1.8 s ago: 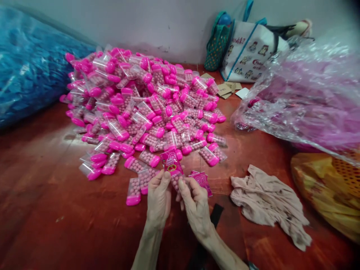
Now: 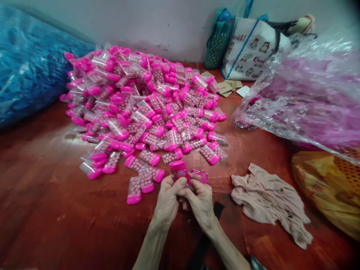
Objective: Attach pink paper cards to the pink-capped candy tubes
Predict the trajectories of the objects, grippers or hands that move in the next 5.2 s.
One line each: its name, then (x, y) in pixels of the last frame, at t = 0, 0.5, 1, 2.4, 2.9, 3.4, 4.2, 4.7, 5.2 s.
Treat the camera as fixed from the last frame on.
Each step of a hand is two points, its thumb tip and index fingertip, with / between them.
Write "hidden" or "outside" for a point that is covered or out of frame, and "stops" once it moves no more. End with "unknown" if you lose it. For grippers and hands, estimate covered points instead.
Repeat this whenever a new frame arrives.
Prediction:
pink-capped candy tube: (181, 177) (96, 205) hidden hidden hidden hidden hidden hidden hidden
pink printed card sleeve: (180, 173) (89, 203) hidden hidden hidden hidden hidden hidden hidden
pink printed card sleeve: (201, 177) (201, 177) (201, 177) (202, 186) (194, 188) (196, 195) (197, 193) (192, 193) (197, 190)
left hand: (186, 178)/(187, 182) (118, 194)/(124, 187) unknown
right hand: (178, 189)/(179, 189) (197, 187)/(194, 188) (247, 200)/(244, 194) (202, 190)/(207, 185) (210, 192)/(213, 184) (199, 196)/(199, 207) (196, 196)/(196, 203) (197, 196)/(194, 203) (200, 194)/(194, 203)

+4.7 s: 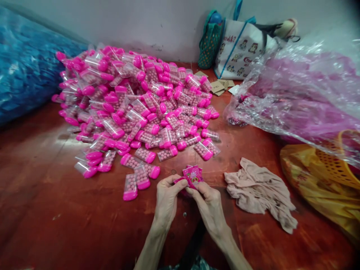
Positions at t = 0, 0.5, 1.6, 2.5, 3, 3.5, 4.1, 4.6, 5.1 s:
pink printed card sleeve: (184, 184) (188, 182) (187, 185) (180, 185) (173, 183) (170, 181) (171, 183) (174, 186) (169, 184)
pink-capped candy tube: (203, 151) (203, 151) (203, 151) (203, 151) (202, 150) (207, 156) (202, 159) (201, 154) (209, 162)
left hand: (187, 182)/(184, 183) (186, 182)/(183, 181) (188, 185)/(186, 181) (176, 177)/(176, 177) (165, 173)/(163, 172) (159, 173)/(157, 178) (168, 175)/(166, 183) (166, 175)/(166, 176) (158, 171)/(162, 172)
right hand: (191, 189)/(188, 196) (193, 187)/(188, 196) (194, 186)/(191, 195) (188, 190)/(188, 194) (208, 159)/(206, 155) (210, 164)/(209, 161) (175, 188)/(175, 184) (203, 170)/(190, 161) (218, 169)/(214, 158)

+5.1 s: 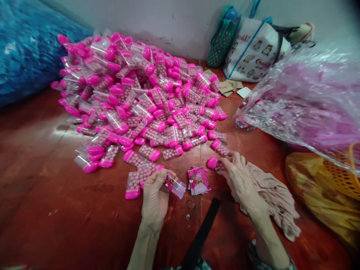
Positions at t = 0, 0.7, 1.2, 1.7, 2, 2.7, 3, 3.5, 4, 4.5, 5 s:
pink printed card sleeve: (175, 185) (177, 182) (175, 184) (173, 178) (171, 177) (173, 170) (173, 169) (170, 170) (178, 169) stops
pink-capped candy tube: (218, 165) (207, 192) (193, 194) (193, 190) (191, 188) (189, 184) (187, 184) (187, 184) (192, 183) stops
left hand: (166, 172)/(169, 172) (166, 172)/(168, 173) (167, 173)/(168, 175) (173, 173)/(166, 168) (175, 173)/(166, 161) (182, 181)/(182, 174) (181, 179)/(184, 175) (178, 182)/(182, 175) (188, 180)/(191, 177) (187, 181)/(190, 179) (181, 177)/(182, 176)
right hand: (226, 172)/(221, 160) (205, 201)/(209, 192) (192, 200)/(190, 195) (193, 196)/(190, 189) (191, 195)/(190, 183) (193, 195)/(192, 179) (191, 196)/(190, 181) (190, 195)/(188, 181) (191, 193)/(191, 181) (190, 192)/(192, 181) (189, 190)/(190, 179)

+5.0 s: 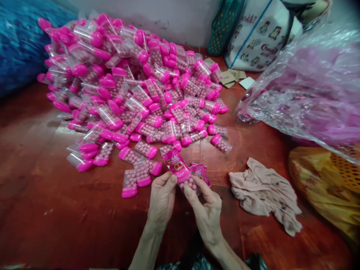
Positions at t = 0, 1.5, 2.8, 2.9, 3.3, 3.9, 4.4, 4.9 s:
pink printed card sleeve: (176, 165) (178, 164) (207, 165) (212, 170) (210, 170) (210, 168) (208, 171) (212, 171)
pink-capped candy tube: (187, 182) (188, 182) (191, 183) (192, 186) (191, 187) (193, 183) (190, 181) (194, 188)
left hand: (179, 175)/(180, 174) (187, 179)/(189, 175) (197, 189)/(198, 184) (200, 192)/(198, 187) (202, 194)/(198, 186) (201, 187)/(194, 185) (192, 182)/(191, 177) (203, 194)/(193, 181)
right hand: (187, 188)/(188, 177) (189, 191)/(189, 180) (198, 180)/(195, 178) (201, 180)/(198, 178) (196, 180)/(196, 176) (196, 179)/(195, 175) (195, 181)/(191, 180) (200, 174)/(200, 175)

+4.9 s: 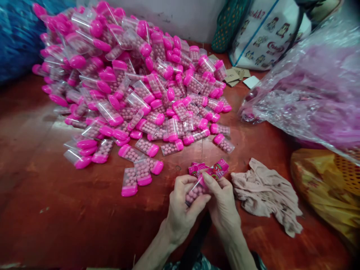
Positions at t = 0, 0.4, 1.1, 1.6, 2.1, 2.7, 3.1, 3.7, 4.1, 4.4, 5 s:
pink printed card sleeve: (216, 172) (215, 174) (211, 169) (203, 166) (205, 166) (216, 171) (217, 178) (212, 162) (204, 180) (207, 196) (197, 205)
pink-capped candy tube: (197, 189) (197, 185) (195, 182) (189, 181) (192, 186) (197, 184) (197, 188) (203, 180) (208, 206) (214, 220) (207, 228)
left hand: (206, 195)/(196, 182) (195, 188)/(193, 183) (195, 183)/(193, 174) (189, 180)/(185, 170) (189, 177)/(192, 171) (199, 189)/(193, 171) (200, 195)/(195, 172) (200, 185)/(201, 170) (192, 185)/(181, 158) (197, 191)/(196, 180) (198, 210)/(197, 212)
right hand: (204, 175)/(203, 175) (198, 181)/(198, 184) (199, 181)/(197, 176) (195, 185)/(192, 174) (211, 175)/(202, 171) (207, 178)/(205, 174) (201, 181)/(201, 183) (205, 182)/(200, 172) (214, 207)/(202, 194) (219, 221)/(207, 195) (211, 218)/(198, 214)

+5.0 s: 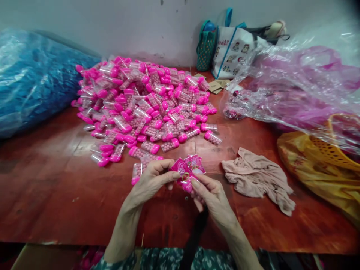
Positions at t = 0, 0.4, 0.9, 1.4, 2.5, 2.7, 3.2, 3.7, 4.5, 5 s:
pink printed card sleeve: (182, 173) (179, 176) (173, 175) (177, 172) (171, 169) (171, 169) (175, 168) (189, 170) (204, 175) (201, 170)
pink-capped candy tube: (191, 190) (189, 191) (190, 187) (192, 187) (180, 183) (179, 184) (179, 185) (179, 186) (184, 185) (185, 181)
left hand: (181, 173)/(182, 177) (178, 176)/(180, 174) (175, 179)/(173, 174) (177, 179)/(172, 165) (172, 180)/(178, 185) (172, 180)/(179, 180) (178, 183)/(181, 177) (180, 187)/(184, 188) (188, 190)/(191, 189) (189, 184)/(190, 182)
right hand: (193, 182)/(186, 183) (191, 183)/(184, 184) (182, 188)/(181, 180) (182, 187)/(185, 180) (180, 187)/(177, 193) (178, 186)/(175, 195) (180, 189)/(176, 198) (180, 181)/(179, 182) (187, 176)/(188, 175) (183, 180)/(180, 175)

